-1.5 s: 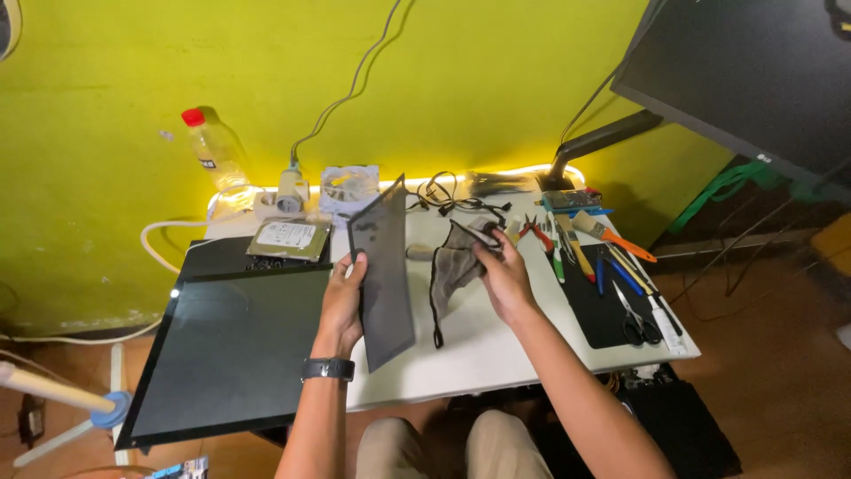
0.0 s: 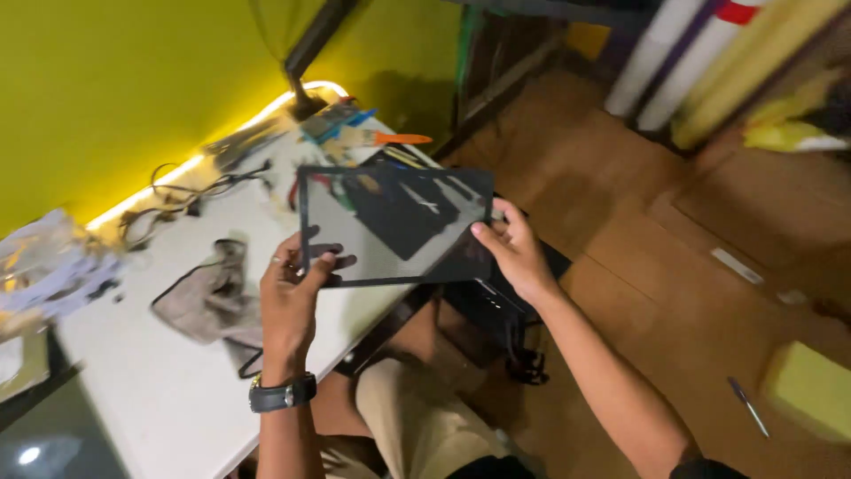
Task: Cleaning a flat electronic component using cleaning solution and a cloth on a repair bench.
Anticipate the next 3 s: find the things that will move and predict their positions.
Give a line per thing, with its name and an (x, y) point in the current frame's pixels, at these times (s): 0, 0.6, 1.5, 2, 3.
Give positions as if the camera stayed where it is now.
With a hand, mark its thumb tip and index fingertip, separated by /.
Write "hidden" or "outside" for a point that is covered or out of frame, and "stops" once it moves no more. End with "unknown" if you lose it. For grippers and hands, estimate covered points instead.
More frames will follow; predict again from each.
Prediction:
black rectangular mesh dust filter: (395, 225) (526, 264) (499, 266) (501, 268) (467, 320)
left hand: (329, 259)/(315, 238) (496, 293)/(471, 283) (479, 301)/(468, 302) (482, 304)/(440, 294) (134, 395)/(123, 389)
right hand: (473, 226)/(483, 203) (581, 261)/(589, 245) (544, 244)/(551, 229) (551, 235)/(557, 230) (196, 333)/(188, 318)

